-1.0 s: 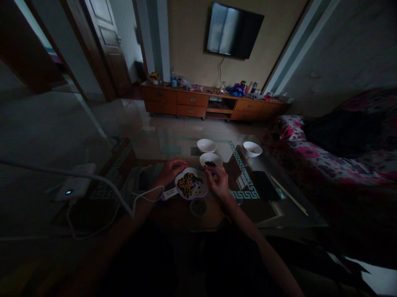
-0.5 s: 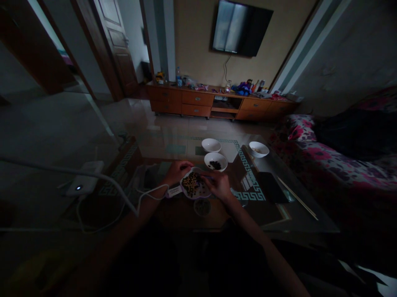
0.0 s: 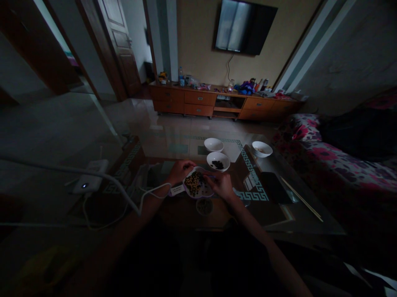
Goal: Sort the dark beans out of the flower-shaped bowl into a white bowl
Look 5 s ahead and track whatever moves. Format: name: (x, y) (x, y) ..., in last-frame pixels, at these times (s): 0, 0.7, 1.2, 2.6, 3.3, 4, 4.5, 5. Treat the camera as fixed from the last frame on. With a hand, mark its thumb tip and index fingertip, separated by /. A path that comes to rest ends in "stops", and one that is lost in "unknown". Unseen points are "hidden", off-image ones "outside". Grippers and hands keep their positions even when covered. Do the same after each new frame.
small purple-handled utensil: (207, 176) (208, 176) (223, 165) (213, 178) (222, 170) (216, 177) stops
right hand: (204, 176)/(203, 174) (205, 175)/(204, 174) (221, 165)/(219, 164) (207, 179)/(206, 181) (217, 170)/(215, 173) (211, 178)/(213, 184) stops

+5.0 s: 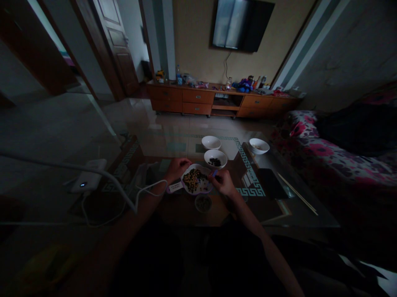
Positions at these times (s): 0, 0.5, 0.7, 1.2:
small purple-handled utensil: (213, 175) (213, 175) (213, 175) (230, 160)
right hand: (207, 176)/(211, 183) (208, 176)/(211, 183) (208, 176)/(210, 183) (232, 159)/(227, 161)

